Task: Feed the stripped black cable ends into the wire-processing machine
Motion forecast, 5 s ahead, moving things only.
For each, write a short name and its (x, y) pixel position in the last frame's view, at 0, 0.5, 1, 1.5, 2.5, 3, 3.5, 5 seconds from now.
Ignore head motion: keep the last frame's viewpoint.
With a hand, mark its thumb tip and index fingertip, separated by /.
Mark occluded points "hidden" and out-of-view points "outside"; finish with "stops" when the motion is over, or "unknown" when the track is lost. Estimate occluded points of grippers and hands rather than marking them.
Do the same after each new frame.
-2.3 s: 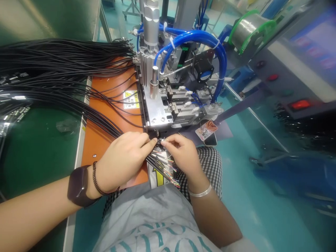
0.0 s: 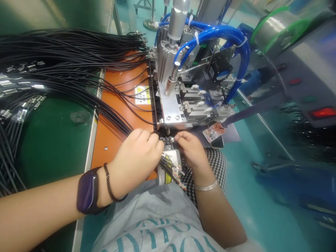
bundle of black cables with stripped ends: (108, 112) (107, 113) (104, 110) (104, 111) (106, 112) (108, 112) (113, 110) (116, 115)
left hand: (154, 149)/(155, 151) (150, 149)/(155, 143) (152, 148)/(166, 139) (157, 146)/(155, 149) (152, 148)/(155, 154) (157, 149)/(156, 152) (158, 142)/(171, 138) (156, 146)/(172, 138)
right hand: (174, 137)/(176, 140) (171, 159)/(164, 158) (181, 145)/(178, 146) (169, 152)/(166, 152) (170, 146)/(166, 150) (173, 143)/(171, 145) (176, 140)/(175, 144) (177, 138)/(176, 140)

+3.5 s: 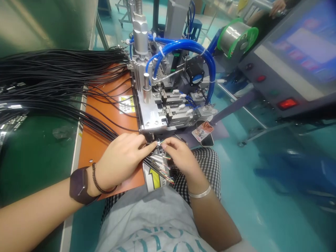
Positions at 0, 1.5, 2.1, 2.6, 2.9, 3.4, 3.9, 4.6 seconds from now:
bundle of black cables with stripped ends: (93, 123) (98, 128) (97, 128) (95, 130) (91, 132) (90, 122) (88, 126) (88, 127)
left hand: (143, 149)/(156, 143) (142, 153)/(158, 143) (145, 151)/(156, 145) (139, 156)/(143, 158) (135, 162)/(145, 151) (133, 150)/(142, 144) (140, 157)/(147, 150) (139, 156)/(141, 159)
right hand: (162, 145)/(162, 148) (163, 142)/(162, 144) (161, 141)/(158, 139) (161, 141)/(162, 145) (164, 143)/(166, 139) (153, 162)/(145, 161) (159, 147)/(159, 145) (156, 147)/(152, 151)

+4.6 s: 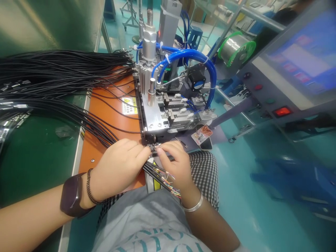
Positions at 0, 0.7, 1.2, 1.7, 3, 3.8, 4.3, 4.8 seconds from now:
bundle of black cables with stripped ends: (93, 126) (97, 125) (101, 124) (102, 127) (95, 130) (97, 121) (95, 123) (93, 124)
left hand: (141, 156)/(143, 160) (140, 154)/(154, 143) (144, 152)/(157, 146) (145, 152)/(159, 146) (137, 160)/(144, 155) (139, 149)/(151, 142) (144, 151)/(149, 150) (141, 151)/(144, 155)
right hand: (158, 149)/(155, 152) (160, 147)/(163, 150) (164, 146)/(163, 148) (164, 143)/(163, 144) (164, 143)/(165, 143) (161, 155)/(154, 152) (157, 153)/(151, 152) (163, 150)/(162, 148)

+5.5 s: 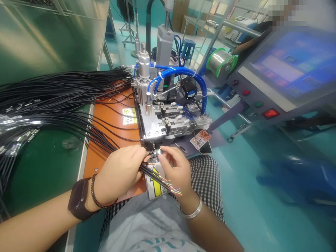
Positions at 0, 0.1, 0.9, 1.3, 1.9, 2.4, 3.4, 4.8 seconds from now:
bundle of black cables with stripped ends: (97, 136) (97, 136) (101, 136) (102, 134) (103, 134) (103, 135) (101, 139) (98, 138)
left hand: (141, 158)/(141, 164) (141, 158)/(142, 164) (140, 165)/(146, 167) (140, 157)/(153, 153) (145, 158)/(153, 154) (146, 159)/(159, 151) (140, 167)/(145, 162) (146, 162)/(144, 166)
right hand: (161, 156)/(158, 151) (157, 159)/(155, 161) (159, 157)/(152, 159) (163, 152)/(162, 155) (162, 152)/(163, 155) (163, 150)/(162, 152) (164, 149)/(165, 150) (159, 158)/(156, 156)

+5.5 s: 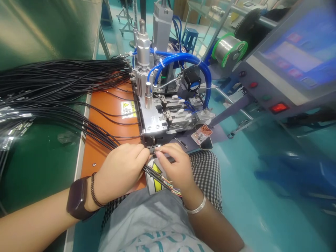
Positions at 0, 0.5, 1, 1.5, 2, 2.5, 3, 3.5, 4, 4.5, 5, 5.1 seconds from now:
left hand: (141, 158)/(142, 163) (144, 162)/(153, 150) (145, 154)/(157, 148) (147, 154)/(157, 148) (146, 154)/(158, 147) (147, 153)/(154, 149) (149, 154)/(153, 152) (137, 163)/(143, 162) (136, 166)/(142, 162) (135, 166)/(142, 162) (130, 155)/(140, 151) (129, 154)/(138, 153)
right hand: (158, 152)/(154, 155) (160, 148)/(160, 154) (163, 148)/(163, 151) (163, 147)/(164, 149) (164, 144)/(162, 145) (162, 146)/(159, 142) (162, 144)/(161, 146) (161, 144)/(164, 145) (168, 153)/(162, 147) (164, 147)/(160, 149) (169, 151)/(165, 148) (161, 158)/(156, 153)

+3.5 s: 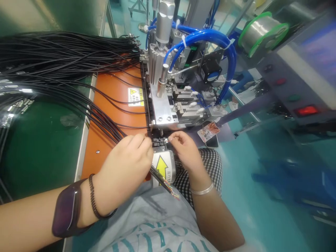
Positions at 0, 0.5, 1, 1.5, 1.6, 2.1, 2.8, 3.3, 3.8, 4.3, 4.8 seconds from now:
bundle of black cables with stripped ends: (101, 119) (97, 117) (96, 117) (96, 111) (96, 111) (98, 118) (100, 119) (102, 115) (105, 117) stops
left hand: (143, 154)/(148, 154) (141, 157)/(148, 154) (140, 157)/(147, 155) (136, 146)/(146, 143) (135, 144)/(144, 145) (147, 153)/(156, 146) (146, 153)/(150, 154) (151, 145)/(160, 141) stops
right hand: (168, 137)/(170, 139) (176, 148)/(171, 140) (171, 141)/(166, 142) (177, 146)/(173, 142) (168, 152)/(163, 147) (169, 146)/(167, 151) (167, 145)/(161, 148) (169, 142)/(169, 145) (174, 143)/(170, 139) (171, 141)/(170, 144) (169, 141)/(169, 143)

